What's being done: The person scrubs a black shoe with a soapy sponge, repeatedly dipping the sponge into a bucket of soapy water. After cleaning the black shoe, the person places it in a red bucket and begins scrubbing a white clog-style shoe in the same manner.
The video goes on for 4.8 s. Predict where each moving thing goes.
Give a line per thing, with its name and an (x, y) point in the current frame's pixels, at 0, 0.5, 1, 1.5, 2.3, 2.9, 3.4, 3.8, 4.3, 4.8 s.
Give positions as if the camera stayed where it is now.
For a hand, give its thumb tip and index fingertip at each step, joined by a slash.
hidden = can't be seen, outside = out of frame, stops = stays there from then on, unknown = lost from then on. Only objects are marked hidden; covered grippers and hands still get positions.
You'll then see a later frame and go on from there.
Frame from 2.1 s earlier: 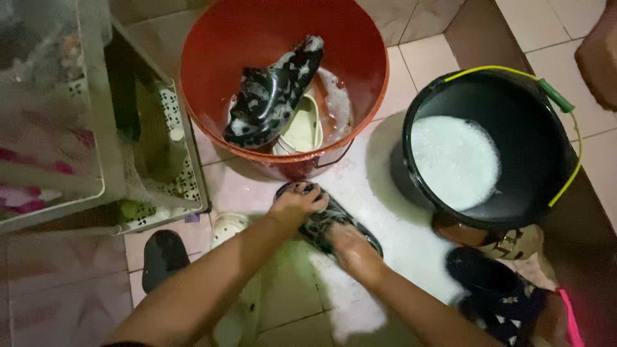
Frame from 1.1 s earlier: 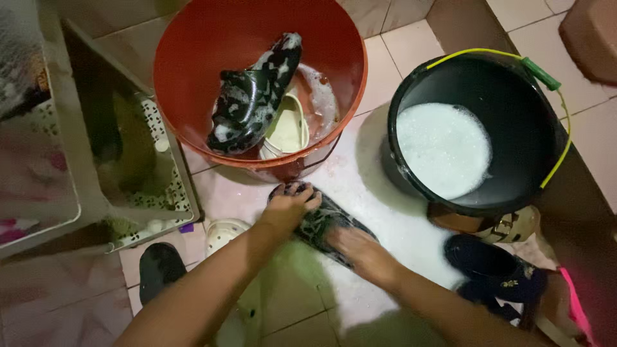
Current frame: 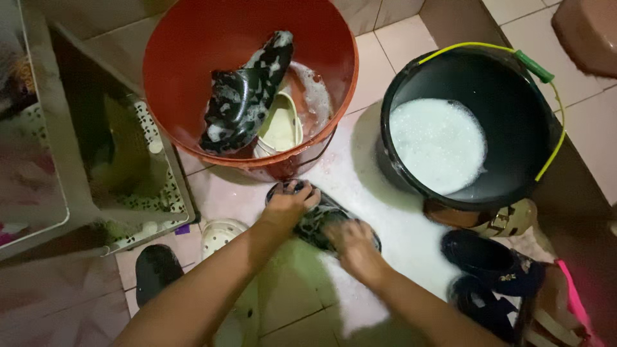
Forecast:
black slide sandal: (322, 221) (321, 219) (313, 218) (315, 220) (331, 221) (327, 217) (324, 219) (305, 234) (345, 230) (341, 236)
small soapy sponge: (340, 233) (338, 229) (336, 224) (349, 228) (408, 282) (428, 134) hidden hidden hidden hidden
left hand: (299, 214)/(319, 188) (296, 213)/(315, 192) (292, 225)/(317, 192) (301, 199)/(317, 186) (296, 219)/(322, 183) (334, 226)/(328, 240) (311, 205)/(314, 201) (307, 229)/(308, 218) (331, 210)/(343, 197) (327, 219)/(340, 207)
right hand: (351, 248)/(328, 229) (311, 233)/(303, 224) (351, 242)/(331, 221) (359, 244)/(332, 222) (408, 292)/(390, 283) (423, 137)/(426, 132) (397, 156)/(392, 151) (409, 150)/(404, 142) (402, 156)/(395, 152) (400, 147)/(397, 143)

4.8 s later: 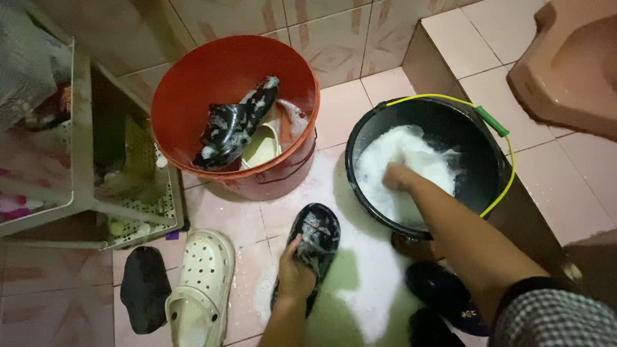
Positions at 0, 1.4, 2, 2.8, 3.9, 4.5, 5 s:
black slide sandal: (309, 255) (317, 226) (313, 231) (305, 226) (298, 230) (294, 256) (296, 242)
small soapy sponge: hidden (308, 231) (306, 210) (313, 242) (393, 154) (333, 207) (305, 253)
left hand: (298, 238)/(313, 229) (286, 225)/(314, 209) (281, 220)/(312, 199) (275, 223)/(304, 202) (328, 248)/(324, 205) (340, 267)/(338, 286) (344, 266)/(343, 247)
right hand: (386, 183)/(384, 179) (319, 227)/(294, 208) (320, 237)/(294, 224) (327, 261)/(302, 248) (397, 141)/(377, 140) (332, 224)/(307, 207) (331, 256)/(299, 250)

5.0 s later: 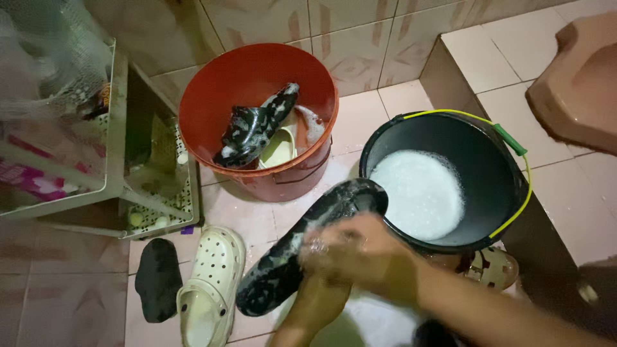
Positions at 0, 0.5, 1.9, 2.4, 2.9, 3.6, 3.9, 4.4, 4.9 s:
black slide sandal: (307, 243) (321, 253) (306, 242) (310, 255) (302, 242) (296, 240) (295, 243) (281, 245) (324, 263)
small soapy sponge: (316, 251) (400, 161) hidden (304, 223) (296, 228) (285, 231) (293, 223) (402, 137) (396, 179)
left hand: (352, 269)/(352, 251) (352, 278)/(351, 276) (284, 254)/(267, 253) (305, 255)/(293, 237) (295, 247)/(288, 232) (286, 244)/(280, 225) (284, 246)/(276, 228) (247, 249)/(236, 239) (297, 301)/(296, 312)
right hand: (341, 256)/(311, 246) (408, 162)/(398, 149) (410, 194)/(414, 193) (334, 224)/(320, 212) (318, 233)/(304, 223) (309, 238)/(298, 230) (309, 227)/(297, 217) (407, 144)/(400, 132) (399, 192)/(395, 193)

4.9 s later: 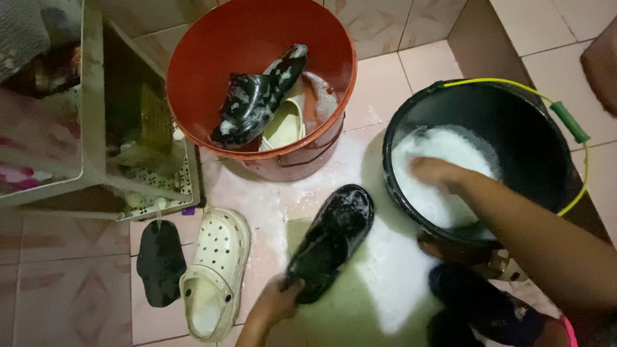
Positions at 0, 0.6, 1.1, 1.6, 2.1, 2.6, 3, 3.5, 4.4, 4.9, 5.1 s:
black slide sandal: (330, 244) (343, 251) (344, 257) (345, 249) (351, 245) (348, 244) (351, 238) (346, 237) (352, 238) (347, 233) (346, 231)
small soapy sponge: (416, 162) (404, 222) hidden hidden hidden (348, 263) (353, 251) (354, 252) (356, 253) (353, 267) (362, 271)
left hand: (302, 283)/(300, 292) (292, 235)/(316, 222) (311, 248)/(361, 231) (314, 234)/(362, 222) (326, 231)/(365, 219) (320, 237)/(361, 217) (311, 233)/(357, 209) (311, 235)/(357, 210) (315, 233)/(360, 210) (315, 226)/(359, 208) (314, 226)/(359, 209)
right hand: (413, 171)/(408, 172) (418, 204)/(396, 207) (334, 269)/(335, 271) (338, 266)/(336, 256) (347, 269)/(346, 263) (353, 282)/(353, 250) (342, 281)/(348, 259) (342, 250)/(341, 250) (356, 295)/(347, 263) (355, 302)/(346, 275) (335, 248)/(337, 250)

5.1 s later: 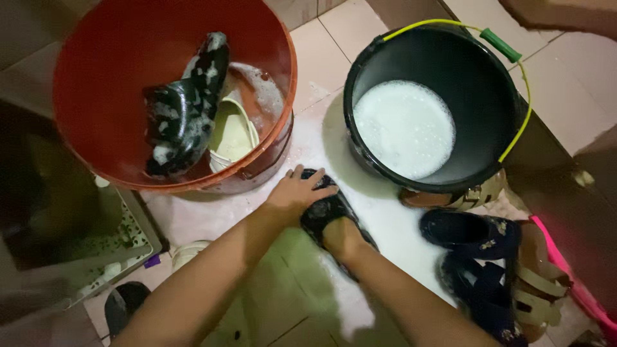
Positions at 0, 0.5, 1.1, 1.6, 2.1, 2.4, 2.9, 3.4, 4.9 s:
black slide sandal: (333, 217) (330, 224) (339, 228) (319, 248) (320, 247) (322, 249) (327, 239) (330, 222) (309, 220)
small soapy sponge: (362, 249) (386, 250) (414, 252) (346, 206) (309, 229) (350, 220) (306, 222) (317, 209) (416, 115)
left hand: (298, 224)/(338, 190) (298, 224)/(334, 192) (318, 218)/(296, 164) (294, 251)/(290, 229) (290, 264)/(287, 236) (296, 263)/(290, 232) (300, 244)/(304, 223) (304, 237)/(305, 210) (301, 239)/(280, 176)
right hand: (326, 236)/(328, 236) (340, 246)/(331, 235) (429, 260)/(419, 242) (359, 211)/(355, 191) (335, 241)/(320, 222) (357, 222)/(348, 202) (334, 233)/(320, 215) (339, 231)/(328, 210) (419, 120)/(408, 107)

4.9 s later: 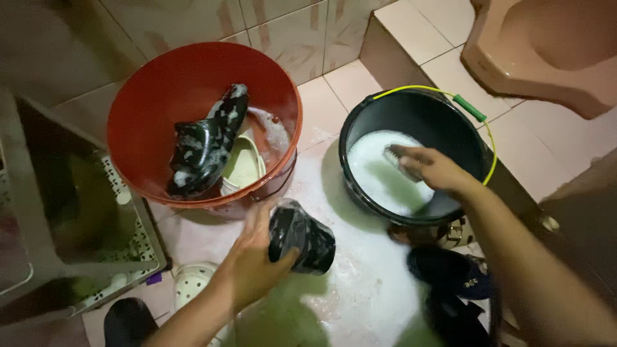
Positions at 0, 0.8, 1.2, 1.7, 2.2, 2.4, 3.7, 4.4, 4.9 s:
black slide sandal: (302, 238) (300, 257) (302, 253) (300, 254) (283, 243) (297, 256) (276, 244) (285, 246) (280, 242)
small soapy sponge: (399, 160) (293, 234) (313, 213) (317, 226) (294, 254) (314, 215) (294, 226) (304, 223) (323, 249)
left hand: (294, 254)/(280, 200) (295, 249)/(304, 220) (285, 256)/(293, 215) (283, 257)/(294, 219) (267, 251)/(258, 211) (279, 271)/(274, 219) (263, 254)/(258, 212) (265, 254)/(261, 216) (254, 233)/(245, 208)
right hand: (402, 164)/(393, 153) (315, 227)/(303, 201) (320, 221)/(312, 196) (325, 244)/(324, 219) (297, 265)/(288, 242) (316, 227)/(312, 213) (301, 234)/(293, 210) (308, 231)/(304, 209) (347, 266)/(326, 245)

